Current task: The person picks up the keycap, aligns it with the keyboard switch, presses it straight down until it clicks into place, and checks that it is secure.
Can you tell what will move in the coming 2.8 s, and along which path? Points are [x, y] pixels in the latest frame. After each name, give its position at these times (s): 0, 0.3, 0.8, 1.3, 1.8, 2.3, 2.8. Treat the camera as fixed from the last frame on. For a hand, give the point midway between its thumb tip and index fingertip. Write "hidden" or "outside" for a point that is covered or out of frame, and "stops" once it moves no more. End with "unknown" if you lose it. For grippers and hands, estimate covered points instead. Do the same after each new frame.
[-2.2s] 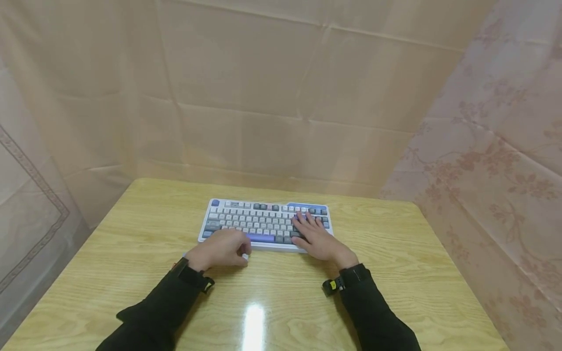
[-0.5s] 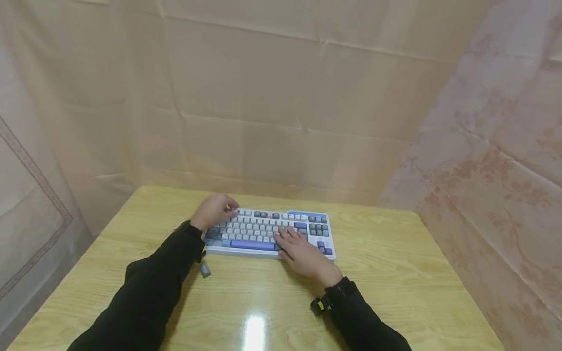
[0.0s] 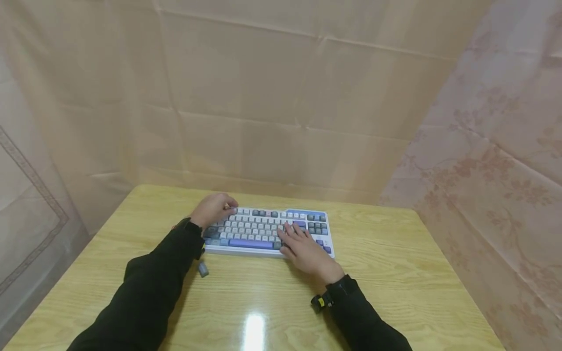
left hand: [238, 210] [237, 211] [237, 210] [236, 212] [236, 213] [226, 211] unknown

